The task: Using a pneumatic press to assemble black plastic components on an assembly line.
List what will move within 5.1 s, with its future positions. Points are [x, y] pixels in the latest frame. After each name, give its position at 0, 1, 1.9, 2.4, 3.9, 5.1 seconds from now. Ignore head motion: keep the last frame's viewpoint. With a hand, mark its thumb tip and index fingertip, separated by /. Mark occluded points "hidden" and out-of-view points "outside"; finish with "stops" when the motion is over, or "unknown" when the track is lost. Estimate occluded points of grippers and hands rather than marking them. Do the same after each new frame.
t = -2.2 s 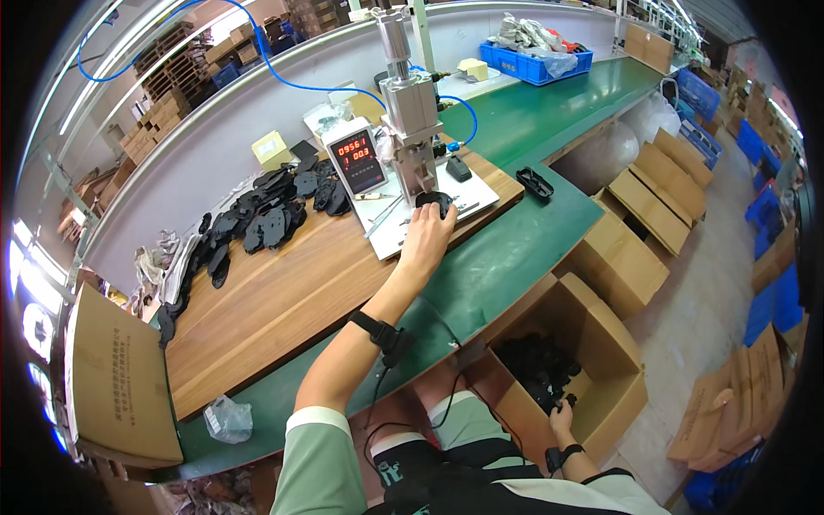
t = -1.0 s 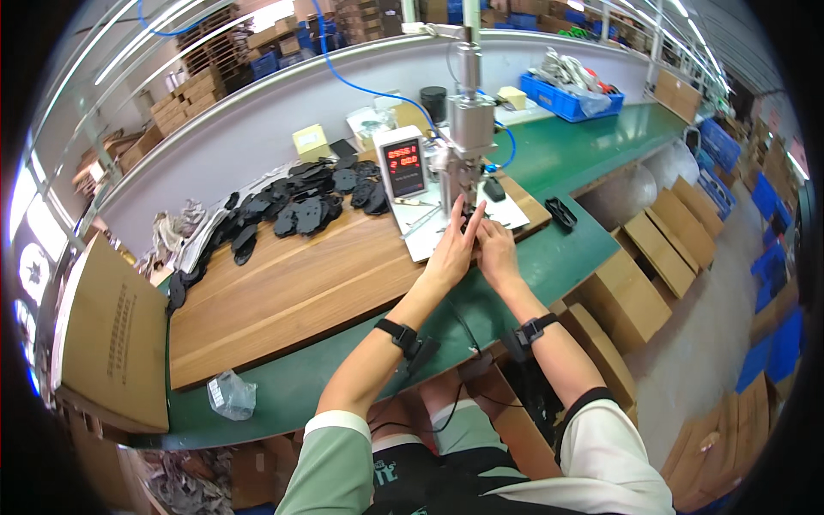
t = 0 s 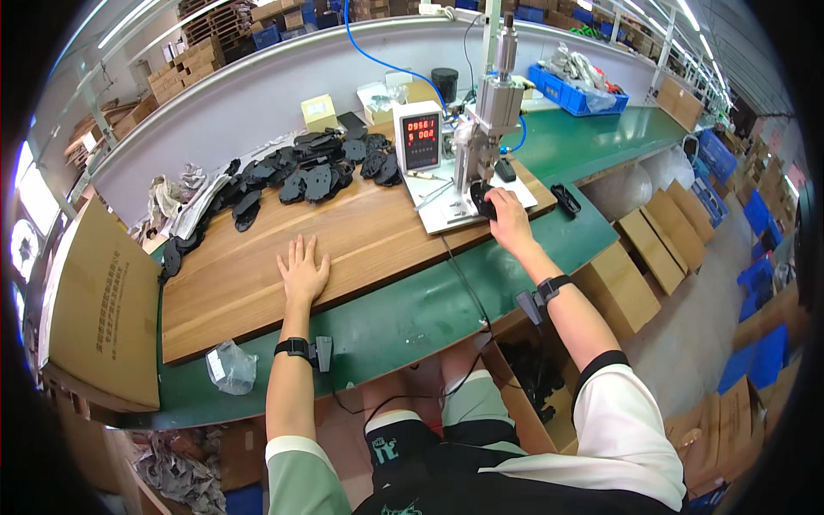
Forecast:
black oval plastic plate: [484, 198] [550, 180] [518, 151] [508, 162] stops
right hand: [495, 215]/[488, 199] [538, 176]/[547, 173] [501, 149]/[521, 145] [493, 169]/[520, 157] [495, 163]/[520, 148] [494, 167]/[516, 149]

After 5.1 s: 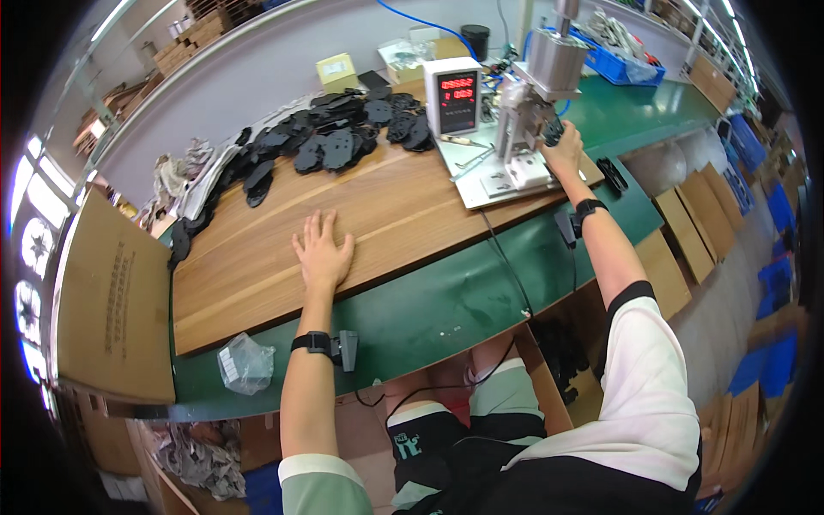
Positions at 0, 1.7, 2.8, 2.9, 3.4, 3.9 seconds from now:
black oval plastic plate: hidden hidden [367, 230] [367, 230] [367, 230] [345, 218]
black oval plastic plate: hidden hidden [370, 248] [373, 247] [381, 241] [370, 229]
black oval plastic plate: hidden hidden [338, 171] [349, 169] [370, 162] [400, 180]
left hand: [347, 236]/[331, 212] [346, 219]/[324, 195] [344, 231]/[334, 220] [345, 226]/[339, 225] [366, 234]/[358, 225] [354, 229]/[351, 209]
right hand: [539, 137]/[563, 119] [462, 321]/[454, 305] [379, 219]/[364, 196] [369, 183]/[363, 155] [385, 164]/[378, 133] [427, 193]/[420, 183]

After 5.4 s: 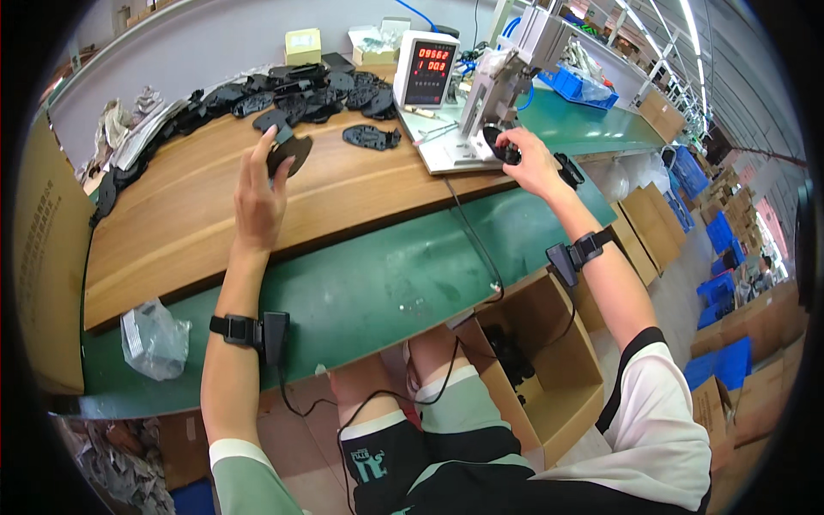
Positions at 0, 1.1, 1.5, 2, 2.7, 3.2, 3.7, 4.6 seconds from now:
black oval plastic plate: [501, 144] [497, 144] [498, 146] [498, 146] [501, 147] [564, 221] [533, 397] hidden
black oval plastic plate: [290, 154] [321, 181] [323, 182] [317, 175] [313, 178] [487, 160] [491, 137] [495, 149]
black oval plastic plate: [272, 122] [259, 190] stops
left hand: [287, 161]/[272, 132] [316, 195]/[317, 169] [318, 196]/[321, 173] [314, 188]/[314, 166] [306, 200]/[312, 177] [474, 187]/[499, 170] [490, 160]/[502, 148] [492, 179]/[520, 125]
right hand: [508, 163]/[502, 146] [500, 161]/[492, 144] [500, 163]/[494, 145] [501, 162]/[494, 146] [502, 164]/[496, 147] [546, 245]/[549, 225] [517, 403]/[520, 394] [497, 177]/[497, 147]

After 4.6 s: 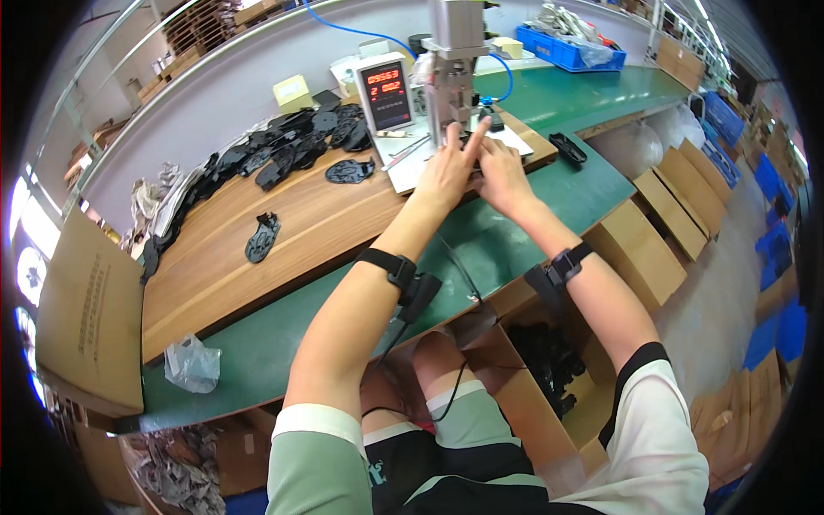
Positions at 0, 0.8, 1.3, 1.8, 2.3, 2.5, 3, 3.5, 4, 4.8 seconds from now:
black oval plastic plate: [469, 149] [468, 147] [469, 145] [519, 197] [567, 399] [566, 401] hidden hidden hidden hidden
black oval plastic plate: [263, 237] [313, 223] [337, 224] [342, 213] [470, 147] [464, 142] stops
black oval plastic plate: [349, 170] [349, 170] [349, 170] [349, 170] [349, 170] [349, 170] [349, 170] [349, 170] [348, 198] [361, 199]
left hand: [474, 181]/[484, 118] [353, 240]/[336, 212] [357, 243]/[358, 222] [342, 232]/[347, 210] [461, 171]/[480, 153] [463, 164]/[474, 149] [459, 166]/[475, 145] [436, 160]/[442, 121] [378, 218]/[358, 193] [369, 216]/[358, 192]
right hand: [481, 177]/[472, 147] [482, 163]/[470, 146] [484, 161]/[472, 145] [530, 213]/[530, 197] [556, 403]/[558, 390] [553, 408]/[557, 399] [539, 319]/[541, 304] [478, 160]/[469, 146] stops

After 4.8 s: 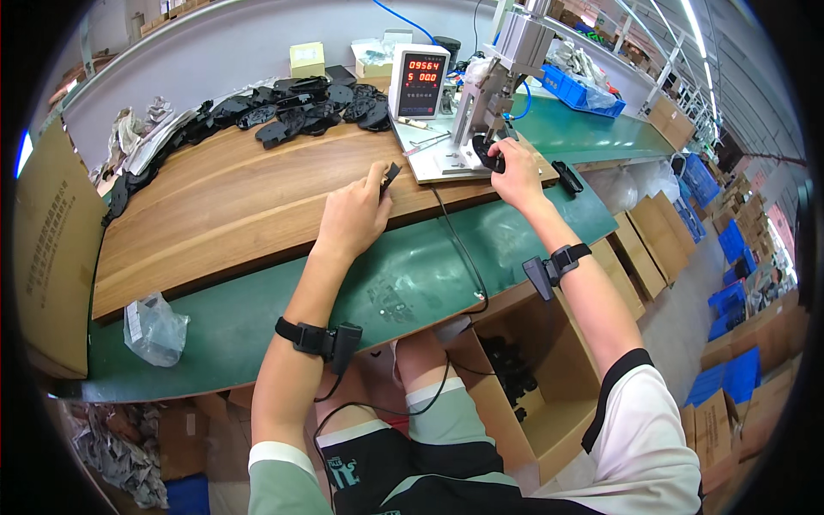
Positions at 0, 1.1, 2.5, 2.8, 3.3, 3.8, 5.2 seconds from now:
black oval plastic plate: [488, 153] [527, 426] hidden hidden hidden hidden hidden
black oval plastic plate: [388, 178] [487, 150] [485, 153] [490, 155] [489, 154] [561, 197] hidden
black oval plastic plate: hidden hidden [308, 124] [349, 163] [369, 161] [360, 182] [481, 149]
black oval plastic plate: hidden hidden hidden [342, 154] [357, 173] [338, 164] [338, 164]
left hand: [386, 197]/[382, 171] [478, 168]/[498, 154] [320, 151]/[309, 128] [357, 192]/[359, 172] [353, 189]/[350, 182] [358, 195]/[368, 168] [474, 171]/[491, 144]
right hand: [499, 169]/[495, 156] [526, 427]/[528, 420] [490, 175]/[487, 155] [496, 176]/[492, 157] [497, 173]/[492, 156] [558, 216]/[563, 197] [514, 213]/[525, 178]

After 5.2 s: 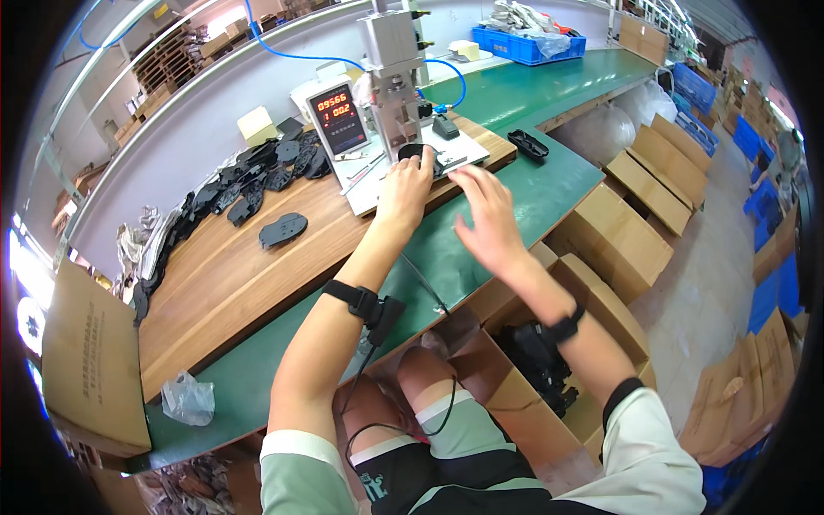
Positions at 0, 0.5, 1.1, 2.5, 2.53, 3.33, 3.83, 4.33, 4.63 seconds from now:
black oval plastic plate: [417, 157] [419, 160] [428, 160] [559, 367] [562, 371] hidden hidden hidden hidden
black oval plastic plate: [283, 229] [283, 229] [300, 241] [419, 155] stops
black oval plastic plate: hidden hidden hidden hidden hidden [315, 164] [315, 164] [324, 171] [301, 229]
left hand: [418, 181]/[423, 148] [283, 218]/[257, 201] [290, 253]/[279, 241] [426, 181]/[435, 160] [427, 180]/[436, 160] [417, 180]/[431, 157] [390, 177]/[387, 145] [325, 193]/[320, 171] [318, 223]/[294, 206]
right hand: [462, 213]/[456, 175] [438, 174]/[424, 162] [447, 173]/[433, 160] [558, 370]/[558, 358] [560, 376]/[560, 365] [497, 291]/[493, 276] [440, 180]/[432, 162] stops

